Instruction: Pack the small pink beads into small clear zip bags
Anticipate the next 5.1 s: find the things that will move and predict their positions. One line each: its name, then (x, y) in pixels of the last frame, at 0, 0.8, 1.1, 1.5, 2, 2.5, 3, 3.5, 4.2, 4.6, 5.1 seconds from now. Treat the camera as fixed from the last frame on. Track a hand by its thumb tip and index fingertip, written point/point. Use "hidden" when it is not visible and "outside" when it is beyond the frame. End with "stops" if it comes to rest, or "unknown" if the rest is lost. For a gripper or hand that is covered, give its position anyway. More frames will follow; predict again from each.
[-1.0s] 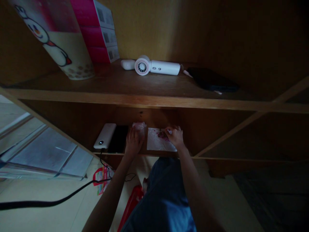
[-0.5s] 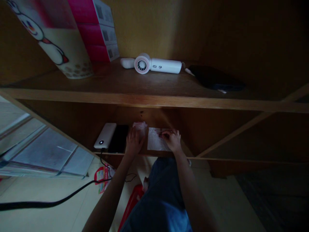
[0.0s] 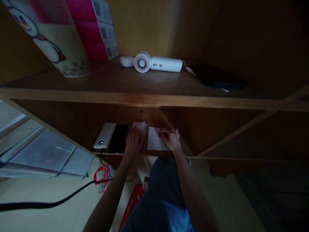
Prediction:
right hand: (163, 134)/(161, 133) (175, 132)/(172, 128) (176, 132)/(174, 131) stops

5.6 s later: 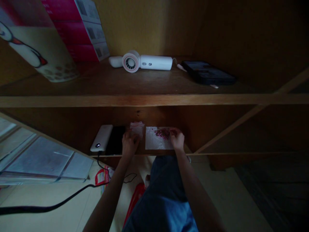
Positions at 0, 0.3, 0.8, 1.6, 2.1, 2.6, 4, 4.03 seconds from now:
small clear zip bag: (137, 131) (137, 132) (150, 137) (153, 136) stops
left hand: (139, 137)/(139, 136) (136, 137)/(137, 135) (146, 144)/(150, 142) (157, 141)/(151, 126) (156, 139)/(153, 127) (156, 138)/(153, 129) (157, 141)/(154, 131) (157, 141)/(155, 131)
right hand: (171, 131)/(169, 130) (171, 131)/(168, 130) (158, 134)/(157, 129) (155, 136)/(158, 138) (155, 136)/(154, 137) (157, 133)/(155, 134) (160, 134)/(158, 134) (159, 134)/(158, 134)

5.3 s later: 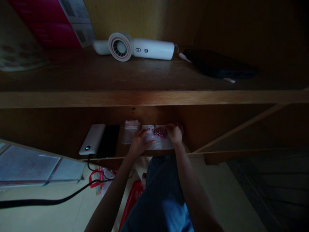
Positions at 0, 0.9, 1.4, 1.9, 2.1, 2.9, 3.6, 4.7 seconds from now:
right hand: (168, 126)/(167, 127) (156, 133)/(153, 134) (157, 130)/(156, 130) (154, 130)/(154, 130) (154, 130)/(154, 130) (158, 128)/(156, 129) (157, 130)/(155, 129) (153, 132)/(152, 131)

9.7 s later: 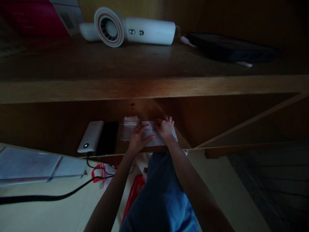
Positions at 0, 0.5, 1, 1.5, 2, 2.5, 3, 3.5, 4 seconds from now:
small clear zip bag: (149, 131) (149, 132) (149, 133) (147, 133) (151, 136) (149, 138) (148, 140) stops
left hand: (153, 136)/(149, 126) (153, 136)/(149, 126) (153, 136)/(149, 125) (151, 135)/(147, 123) (146, 132)/(144, 123) (143, 129)/(143, 133) (144, 130)/(143, 134) (148, 133)/(146, 137) (148, 134)/(148, 135)
right hand: (156, 123)/(156, 121) (157, 123)/(157, 122) (154, 129)/(154, 131) (152, 133)/(152, 134) (157, 130)/(156, 127) (156, 130)/(157, 127) (154, 132)/(153, 126) (152, 133)/(152, 127) (150, 134)/(149, 128)

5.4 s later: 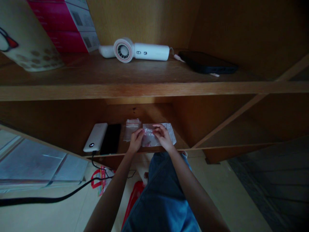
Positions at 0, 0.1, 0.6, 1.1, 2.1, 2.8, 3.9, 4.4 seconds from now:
small clear zip bag: (149, 136) (148, 135) (151, 121) (147, 116) stops
small clear zip bag: hidden hidden hidden hidden (133, 127) (134, 126) (152, 133) (152, 133)
left hand: (144, 130)/(145, 133) (143, 129)/(144, 133) (137, 128)/(136, 125) (136, 128)/(137, 126) (137, 127)/(127, 122) (137, 129)/(128, 124) (158, 137)/(152, 121) (156, 136)/(151, 122)
right hand: (153, 132)/(153, 126) (152, 132)/(153, 124) (154, 123)/(157, 115) (150, 117)/(154, 109) (165, 123)/(163, 122) (164, 124)/(162, 123) (154, 129)/(154, 130) (154, 129)/(155, 133)

